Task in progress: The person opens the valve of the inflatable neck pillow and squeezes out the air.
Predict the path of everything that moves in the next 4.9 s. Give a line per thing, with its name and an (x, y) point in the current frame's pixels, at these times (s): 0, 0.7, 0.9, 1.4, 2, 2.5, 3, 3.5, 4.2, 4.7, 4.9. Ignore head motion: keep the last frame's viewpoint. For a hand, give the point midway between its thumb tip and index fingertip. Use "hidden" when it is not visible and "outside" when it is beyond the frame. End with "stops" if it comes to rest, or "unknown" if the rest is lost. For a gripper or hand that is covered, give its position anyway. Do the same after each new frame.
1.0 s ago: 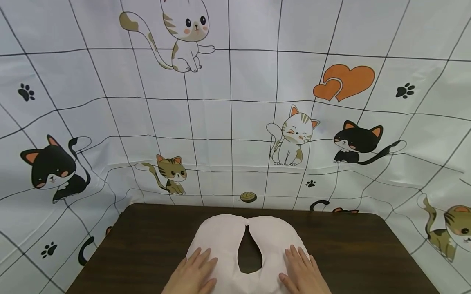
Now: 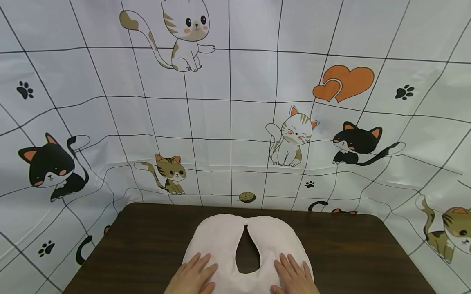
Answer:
left hand: (214, 278) outside outside outside outside (227, 261) (228, 219) (235, 223) (236, 229) (230, 224) (227, 224)
right hand: (269, 275) outside outside outside outside (260, 254) (260, 220) (252, 224) (251, 228) (258, 228) (259, 235)

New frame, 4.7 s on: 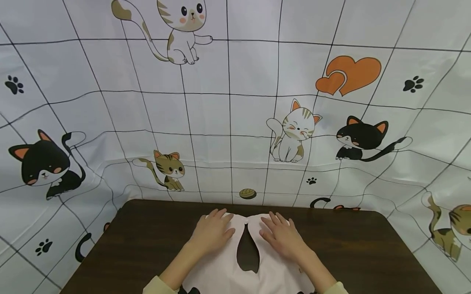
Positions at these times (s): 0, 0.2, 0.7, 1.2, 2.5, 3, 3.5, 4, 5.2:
left hand: (230, 221) (227, 222) (228, 235) (227, 234) (225, 246) (224, 251) (225, 261) (225, 262) (230, 273)

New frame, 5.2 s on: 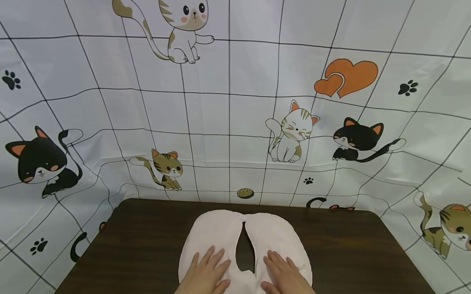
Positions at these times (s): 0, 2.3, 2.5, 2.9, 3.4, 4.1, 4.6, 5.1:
left hand: (228, 271) outside (236, 284) (229, 230) (235, 218) (235, 224) (230, 222) (225, 230)
right hand: (259, 270) outside (247, 280) (254, 225) (249, 222) (252, 225) (256, 224) (255, 231)

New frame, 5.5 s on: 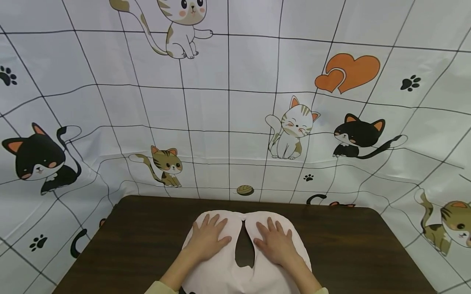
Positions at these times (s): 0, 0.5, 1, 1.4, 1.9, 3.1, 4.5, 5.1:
left hand: (226, 227) (225, 227) (220, 238) (221, 244) (219, 244) (221, 264) (222, 277) (223, 277)
right hand: (254, 231) (255, 231) (258, 236) (257, 239) (256, 241) (258, 254) (260, 265) (259, 266)

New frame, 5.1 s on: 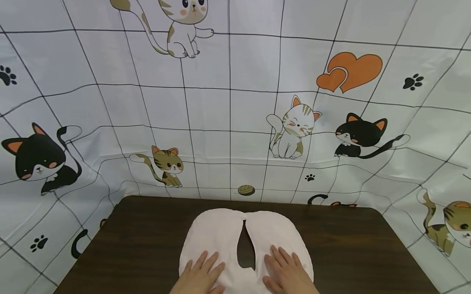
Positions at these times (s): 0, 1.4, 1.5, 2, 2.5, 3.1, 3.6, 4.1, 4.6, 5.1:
left hand: (225, 277) outside outside (229, 245) (229, 219) (231, 220) (230, 221) (230, 218) (228, 230) (229, 233)
right hand: (260, 267) outside outside (261, 234) (253, 211) (249, 217) (249, 219) (251, 218) (252, 226) (251, 231)

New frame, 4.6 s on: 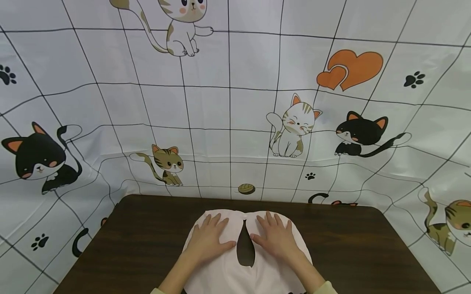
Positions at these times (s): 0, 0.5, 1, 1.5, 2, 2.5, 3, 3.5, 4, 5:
left hand: (228, 229) (230, 232) (228, 230) (229, 232) (224, 236) (224, 237) (224, 242) (225, 255) (224, 259) (222, 262)
right hand: (252, 225) (251, 230) (253, 228) (257, 228) (258, 241) (258, 243) (261, 242) (263, 247) (262, 256) (263, 260)

